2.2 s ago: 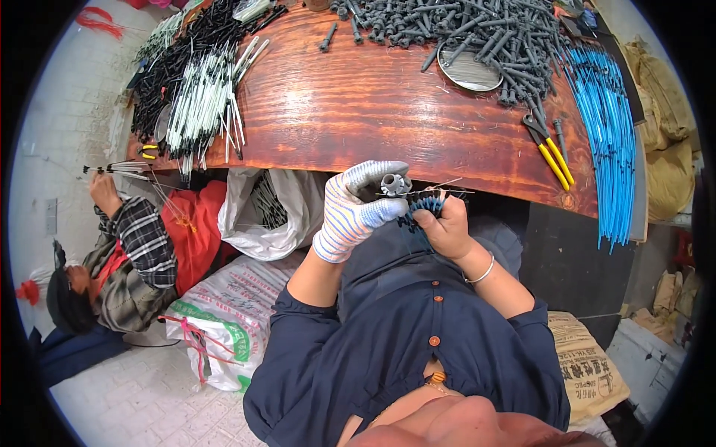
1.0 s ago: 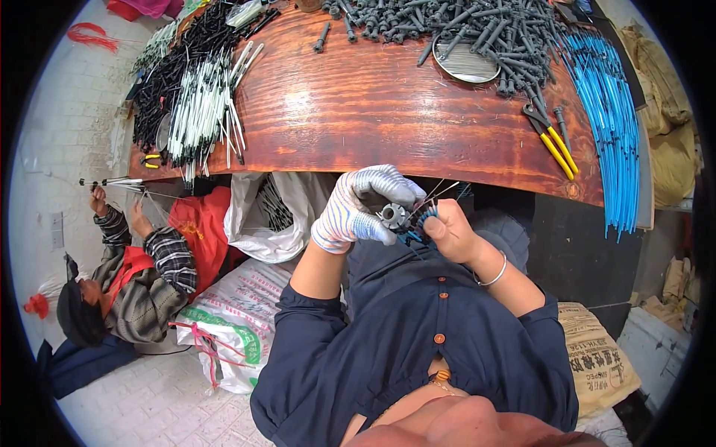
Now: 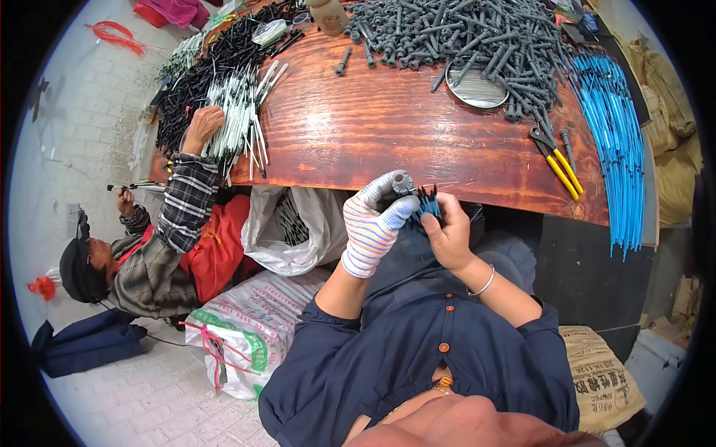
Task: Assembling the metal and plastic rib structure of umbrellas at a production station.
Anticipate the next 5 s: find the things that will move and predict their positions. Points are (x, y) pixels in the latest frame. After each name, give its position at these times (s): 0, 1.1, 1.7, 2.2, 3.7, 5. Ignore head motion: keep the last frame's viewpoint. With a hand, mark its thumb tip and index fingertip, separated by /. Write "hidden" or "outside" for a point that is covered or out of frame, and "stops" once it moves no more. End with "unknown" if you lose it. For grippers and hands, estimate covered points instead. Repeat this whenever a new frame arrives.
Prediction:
blue umbrella rib assembly: (420, 206) (411, 216) (412, 220) (415, 221) (407, 233) (413, 248)
left hand: (413, 202)/(404, 177) (411, 219)/(400, 183) (409, 220)/(402, 186) (418, 224)/(406, 187) (416, 224)/(406, 202) (421, 237)/(412, 236)
right hand: (423, 211)/(424, 213) (417, 230)/(423, 225) (415, 236)/(422, 223) (428, 235)/(431, 211) (420, 237)/(420, 236) (557, 176)/(560, 158)

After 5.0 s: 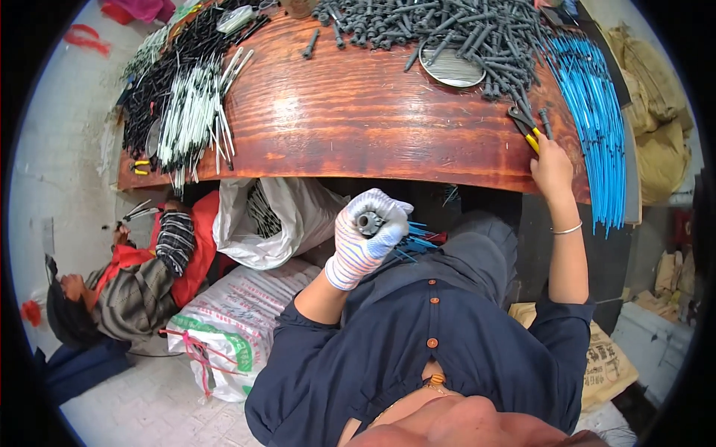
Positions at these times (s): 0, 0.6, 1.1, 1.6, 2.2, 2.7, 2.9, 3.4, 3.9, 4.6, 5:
yellow-handled pliers: (528, 131) (532, 136) (458, 205) (436, 214) (435, 217) (432, 222) (437, 221) (459, 236) (458, 261) (464, 277) (463, 274)
blue umbrella rib assembly: (394, 235) (395, 237) (398, 232) (400, 234) (395, 233) (395, 237) (401, 237) (405, 241) (404, 250) (413, 258) (410, 256)
left hand: (401, 222)/(391, 222) (414, 235)/(405, 231) (425, 239)/(415, 189) (433, 242)/(418, 190) (428, 242)/(417, 192) (419, 260)/(420, 208) (429, 262)/(423, 205) (431, 271)/(431, 216) (425, 289)/(429, 235) (427, 306)/(442, 248) (430, 300)/(440, 244)
right hand: (536, 153)/(538, 135) (546, 159)/(550, 146) (500, 186)/(487, 161) (491, 181)/(475, 154) (494, 188)/(477, 167) (458, 205)/(443, 184) (475, 200)/(459, 181) (493, 237)/(490, 217) (488, 272)/(488, 241) (488, 305)/(485, 291) (486, 302)/(485, 283)

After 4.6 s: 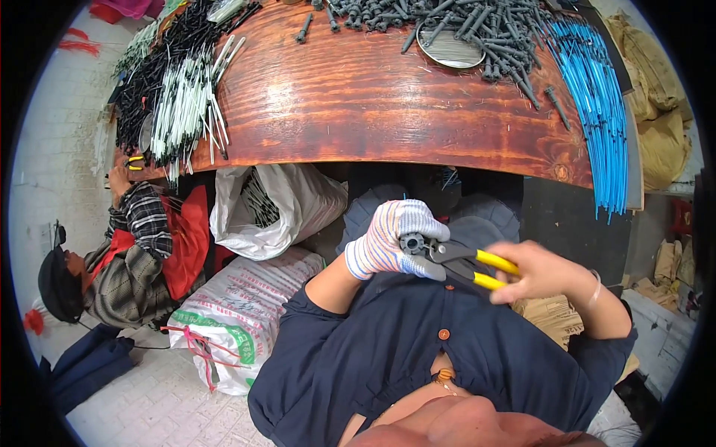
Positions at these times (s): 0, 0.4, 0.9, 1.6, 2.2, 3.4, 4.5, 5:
yellow-handled pliers: (472, 264) (471, 261) (478, 240) (484, 242) (472, 236) (464, 235) (472, 231) (472, 234)
blue umbrella rib assembly: (416, 244) (414, 242) (423, 238) (431, 243) (423, 239) (408, 226) (413, 237) (405, 239)
left hand: (432, 294)/(447, 234) (435, 288)/(445, 229) (451, 276)/(451, 228) (460, 280)/(453, 230) (457, 273)/(445, 223) (437, 263)/(422, 187) (434, 269)/(434, 203) (421, 288)/(434, 215)
right hand: (494, 293)/(491, 279) (492, 290)/(490, 270) (503, 264)/(493, 235) (509, 253)/(503, 226) (479, 236)/(492, 229) (481, 251)/(477, 230) (490, 245)/(488, 230) (492, 238)/(486, 217)

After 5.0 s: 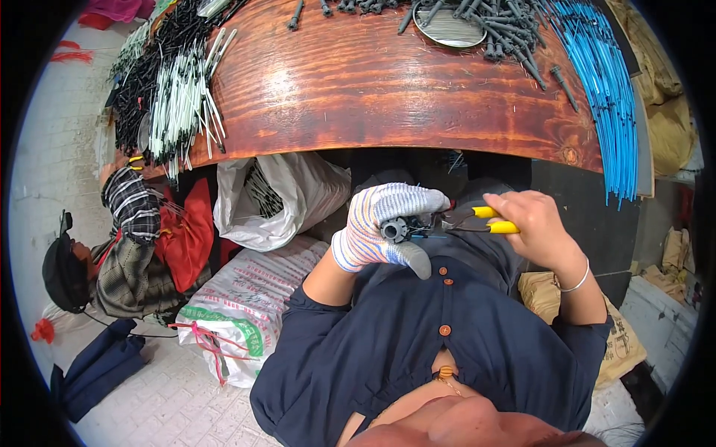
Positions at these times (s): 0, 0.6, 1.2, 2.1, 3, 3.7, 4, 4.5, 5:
yellow-handled pliers: (479, 220) (472, 215) (477, 232) (476, 258) (473, 233) (483, 231) (483, 230) (503, 97) (512, 98)
blue umbrella rib assembly: (407, 228) (408, 231) (407, 228) (417, 227) (418, 225) (422, 217) (420, 218) (348, 222) (484, 194)
left hand: (424, 278)/(437, 201) (427, 279)/(442, 203) (431, 273)/(441, 208) (435, 273)/(442, 216) (453, 266)/(445, 213) (462, 254)/(451, 203) (456, 251)/(447, 204) (173, 232)/(181, 227) (329, 161)/(341, 164)
right hand: (500, 225)/(493, 202) (501, 205)/(493, 175) (502, 247)/(507, 229) (495, 283)/(484, 276) (480, 254)/(487, 242) (495, 251)/(510, 248) (497, 251)/(510, 243) (514, 118)/(527, 100) (457, 215)/(454, 186)

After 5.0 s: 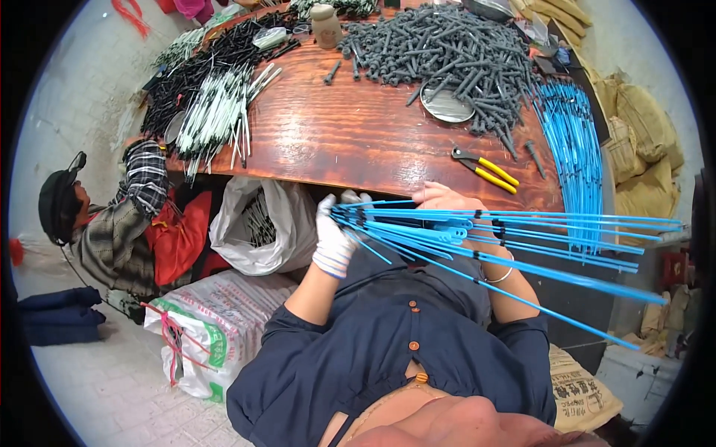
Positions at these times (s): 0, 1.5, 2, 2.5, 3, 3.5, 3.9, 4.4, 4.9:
blue umbrella rib assembly: (453, 232) (420, 228) (384, 230) (401, 228) (412, 219) (437, 201) (462, 179) (460, 185) (429, 228)
gray plastic umbrella runner: (332, 73) (332, 73) (332, 73) (332, 73) (332, 73) (332, 73) (333, 71) (345, 121) (401, 200)
left hand: (332, 196)/(341, 200) (395, 242)/(399, 223) (396, 259)/(399, 237) (404, 243)/(402, 215) (394, 227)/(401, 221) (388, 178)/(388, 167) (336, 85)/(318, 77) (356, 131)/(351, 116) (409, 220)/(417, 202)
right hand: (428, 239)/(427, 211) (412, 256)/(407, 240) (429, 257)/(428, 210) (395, 258)/(402, 245) (405, 245)/(413, 240) (426, 221)/(422, 213) (453, 195)/(443, 189) (461, 191)/(448, 187) (438, 239)/(432, 234)

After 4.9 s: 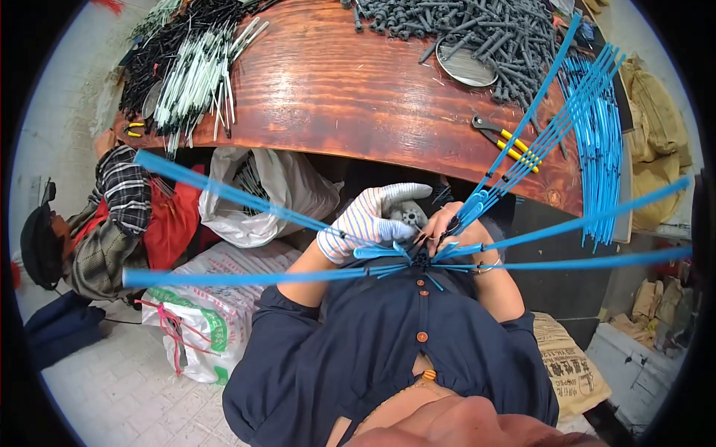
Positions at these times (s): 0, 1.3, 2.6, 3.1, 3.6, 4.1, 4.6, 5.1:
blue umbrella rib assembly: (439, 237) (444, 243) (393, 196) (397, 203) (399, 197) (398, 198) (404, 214) (405, 212)
gray plastic umbrella runner: (409, 215) (421, 238) (387, 211) (389, 216) (392, 212) (393, 213) (399, 223) (398, 224)
left hand: (417, 233)/(427, 206) (432, 257)/(438, 235) (398, 234)/(371, 192) (394, 227)/(372, 191) (401, 223)/(381, 188) (399, 228)/(392, 191) (410, 238)/(403, 200) (414, 240)/(405, 206)
right hand: (447, 249)/(440, 239) (429, 254)/(435, 243) (387, 228)/(394, 213) (392, 233)/(397, 216) (393, 234)/(398, 214) (403, 242)/(402, 226) (420, 232)/(415, 230) (415, 230)/(409, 227)

